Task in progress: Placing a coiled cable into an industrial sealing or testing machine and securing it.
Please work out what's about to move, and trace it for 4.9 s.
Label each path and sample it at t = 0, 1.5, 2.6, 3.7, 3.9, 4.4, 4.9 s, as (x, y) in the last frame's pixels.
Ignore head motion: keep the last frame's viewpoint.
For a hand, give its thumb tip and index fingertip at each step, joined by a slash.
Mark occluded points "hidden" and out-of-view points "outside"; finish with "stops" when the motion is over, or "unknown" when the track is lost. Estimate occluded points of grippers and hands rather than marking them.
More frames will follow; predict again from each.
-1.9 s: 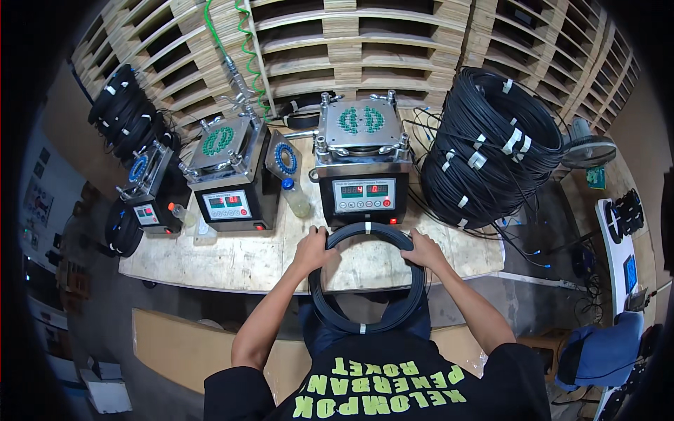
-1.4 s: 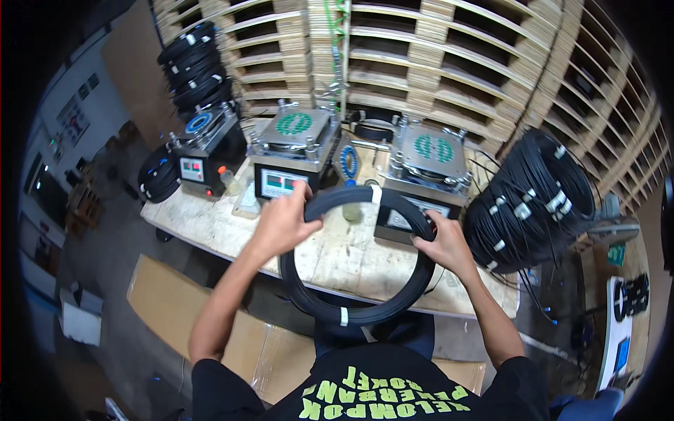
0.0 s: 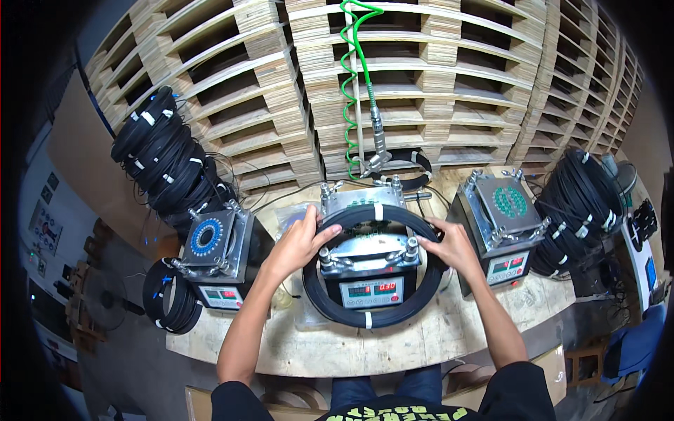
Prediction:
black coiled cable with white tape: (373, 265) (370, 294) (364, 265) stops
left hand: (338, 227)/(316, 220) (247, 180)/(257, 172) (335, 167)/(342, 178) (341, 181)/(345, 187) (341, 180)/(344, 187) (348, 190)/(347, 189) (356, 198)/(354, 195)
right hand: (420, 239)/(427, 219) (474, 159)/(474, 159) (370, 186)/(370, 183) (370, 198)/(370, 192) (369, 200)/(368, 194) (369, 202)/(369, 196) (373, 202)/(373, 196)

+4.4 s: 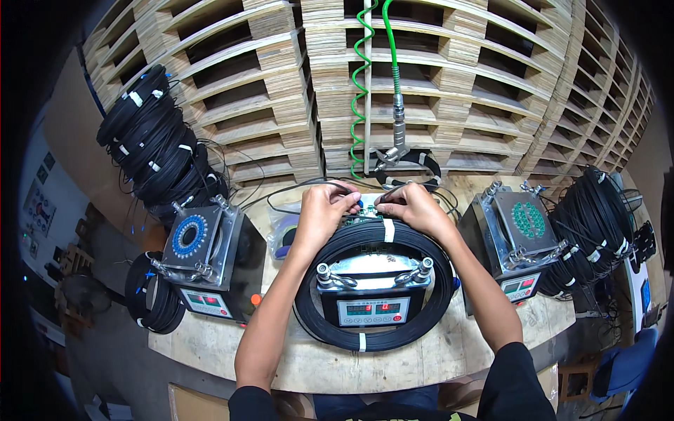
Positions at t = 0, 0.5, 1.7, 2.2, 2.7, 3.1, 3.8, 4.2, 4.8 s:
left hand: (357, 195)/(356, 193) (366, 205)/(363, 200) (356, 180)/(359, 181) (354, 187)/(368, 187) (354, 189)/(364, 187) (357, 188)/(366, 190) (354, 177)/(369, 169) (331, 175)/(348, 175) (317, 173)/(320, 172)
right hand: (380, 210)/(379, 202) (384, 210)/(384, 202) (426, 159)/(418, 160) (382, 184)/(393, 190) (409, 173)/(404, 172) (412, 164)/(402, 165) (416, 180)/(418, 160) (406, 204)/(424, 166) (410, 200)/(423, 169)

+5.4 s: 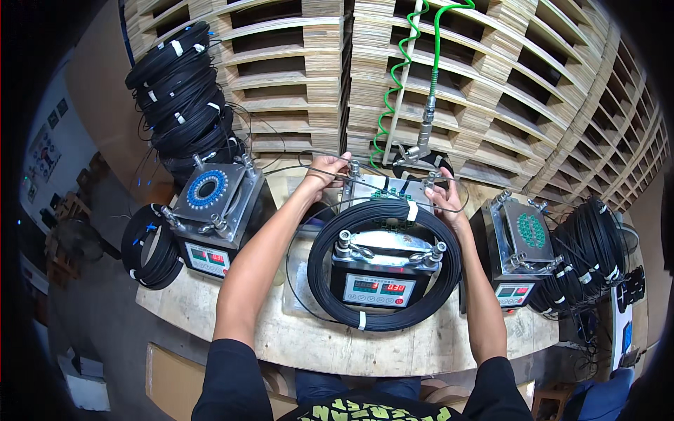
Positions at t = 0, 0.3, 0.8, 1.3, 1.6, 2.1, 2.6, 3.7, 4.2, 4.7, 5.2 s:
metal clamp lever: (359, 250) (359, 250) (347, 249) (336, 247) (333, 246) (331, 246) stops
metal clamp lever: (421, 257) (421, 257) (421, 257) (421, 257) (421, 257) (421, 257) (434, 269) (447, 262) stops
left hand: (350, 153)/(348, 168) (342, 159)/(345, 168) (353, 243)/(345, 232) (342, 258)/(344, 245) (331, 249)/(326, 239) (327, 251)/(323, 248) (321, 248)/(318, 245) (318, 248)/(316, 244) (321, 248)/(318, 243) stops
right hand: (426, 192)/(441, 169) (424, 193)/(438, 170) (453, 208)/(454, 195) (461, 252)/(460, 241) (459, 253)/(458, 241) (459, 254)/(458, 243) (424, 267)/(438, 266) (450, 260)/(451, 265) (440, 273)/(447, 273) (395, 299)/(397, 292) (395, 297)/(400, 292)

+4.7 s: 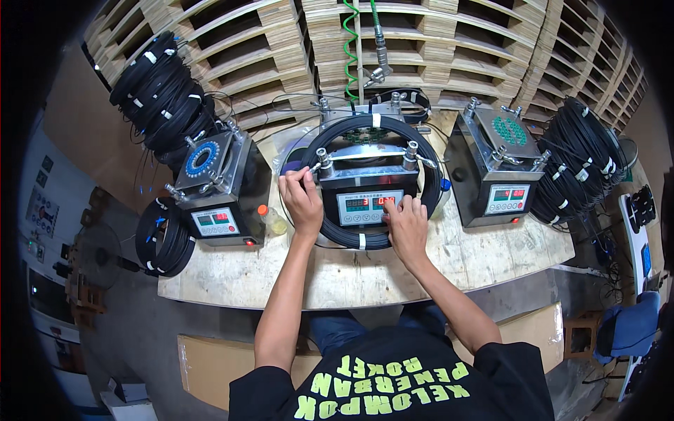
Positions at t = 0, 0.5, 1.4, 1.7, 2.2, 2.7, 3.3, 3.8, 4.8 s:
left hand: (308, 174)/(306, 172) (307, 174)/(306, 171) (307, 176)/(306, 172) (287, 157)/(287, 153) (306, 143)/(311, 138) (319, 131)/(327, 128) (314, 137)/(319, 134) (319, 132)/(324, 129) (293, 179)/(296, 172)
right hand: (391, 217)/(390, 209) (389, 214)/(392, 207) (387, 218)/(391, 210) (427, 168)/(424, 163) (416, 120)/(410, 113) (419, 115)/(415, 113) (414, 113)/(410, 112) (414, 113)/(410, 110) (437, 179)/(435, 175)

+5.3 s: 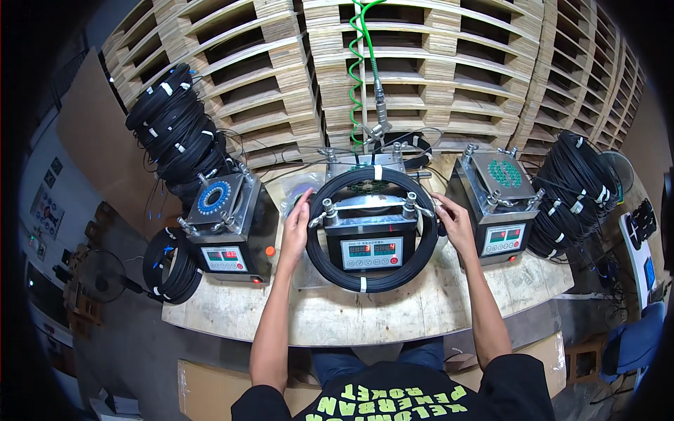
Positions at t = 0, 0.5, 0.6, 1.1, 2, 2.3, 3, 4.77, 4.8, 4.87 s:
left hand: (305, 203)/(312, 194) (311, 198)/(318, 189) (311, 198)/(318, 189) (314, 219)/(312, 217) (310, 149)/(317, 158) (318, 147)/(322, 156) (324, 171)/(327, 166) (324, 165)/(325, 165) stops
right hand: (438, 208)/(432, 195) (430, 204)/(419, 185) (429, 202)/(418, 183) (424, 218)/(430, 211) (405, 142)/(402, 150) (403, 141)/(404, 152) (407, 167)/(403, 160) stops

